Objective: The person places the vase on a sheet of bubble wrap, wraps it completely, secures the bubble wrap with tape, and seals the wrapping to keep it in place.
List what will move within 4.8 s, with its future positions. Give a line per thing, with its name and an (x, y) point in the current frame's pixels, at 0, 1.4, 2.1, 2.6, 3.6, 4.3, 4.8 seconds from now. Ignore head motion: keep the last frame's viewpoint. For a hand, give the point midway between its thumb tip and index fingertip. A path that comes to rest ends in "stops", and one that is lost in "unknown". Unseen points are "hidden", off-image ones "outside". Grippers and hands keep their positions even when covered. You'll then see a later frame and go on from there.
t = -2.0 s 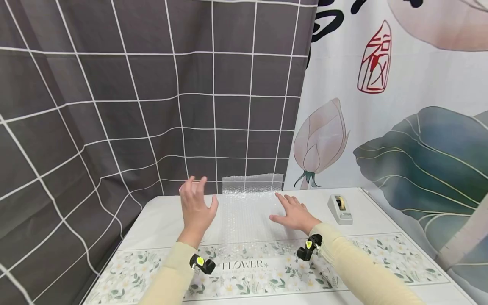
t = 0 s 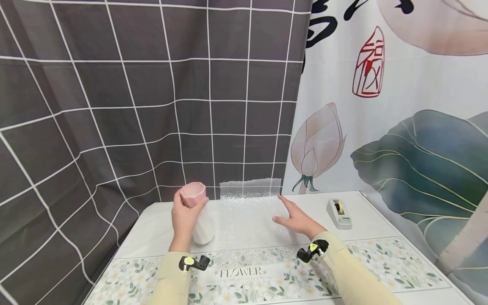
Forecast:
pink and white vase: (199, 213) (242, 215) (247, 216) (253, 217) (257, 221) (262, 219) (262, 218)
left hand: (196, 195) (242, 195) (247, 195) (255, 197) (257, 201) (256, 213) (269, 224)

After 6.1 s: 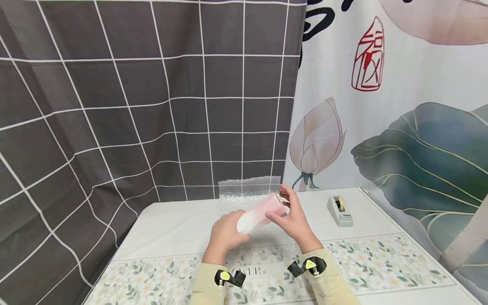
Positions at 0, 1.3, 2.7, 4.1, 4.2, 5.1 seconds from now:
pink and white vase: (261, 214) (257, 225) (254, 228) stops
left hand: (251, 228) (251, 227) (251, 230) (237, 223) (236, 222) (252, 231)
right hand: (277, 200) (265, 226) (262, 229) (262, 233) stops

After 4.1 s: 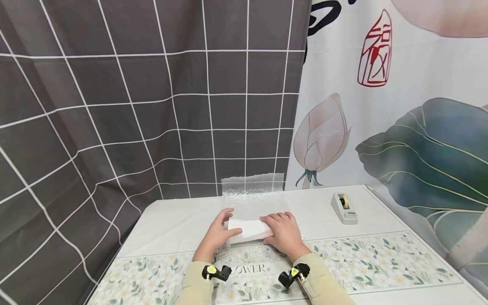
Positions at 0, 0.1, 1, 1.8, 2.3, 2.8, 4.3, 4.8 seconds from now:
left hand: (241, 220) (239, 220) (256, 229) (256, 229) (256, 229) (256, 229) (255, 231) (254, 226)
right hand: (266, 231) (265, 231) (266, 231) (304, 225) (308, 239) (306, 250) (306, 237) (308, 228)

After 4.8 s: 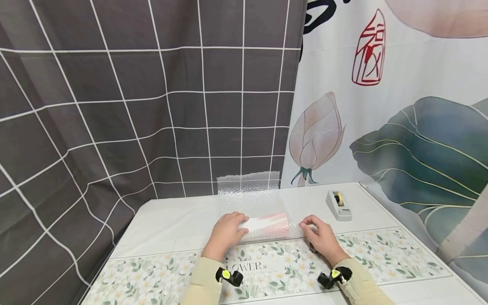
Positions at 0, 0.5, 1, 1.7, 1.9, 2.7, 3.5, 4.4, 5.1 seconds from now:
pink and white vase: (258, 228) (259, 227) (258, 225) (259, 226) (258, 226) (256, 227) (255, 232) (255, 237) (258, 237)
left hand: (251, 225) (250, 221) (248, 223) (256, 227) (255, 227) (250, 227) (254, 235) (257, 238) (261, 230)
right hand: (304, 226) (283, 225) (281, 224) (279, 223) (275, 222) (269, 225) (268, 233) (271, 241) (271, 240)

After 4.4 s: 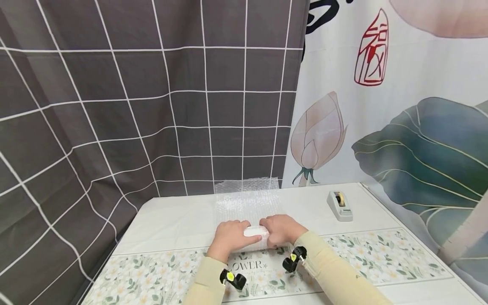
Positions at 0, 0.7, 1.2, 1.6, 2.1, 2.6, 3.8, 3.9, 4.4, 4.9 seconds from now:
right hand: (272, 240) (272, 240) (273, 239) (273, 239) (267, 229) (263, 228) (267, 232) (266, 232) (266, 232) (267, 236)

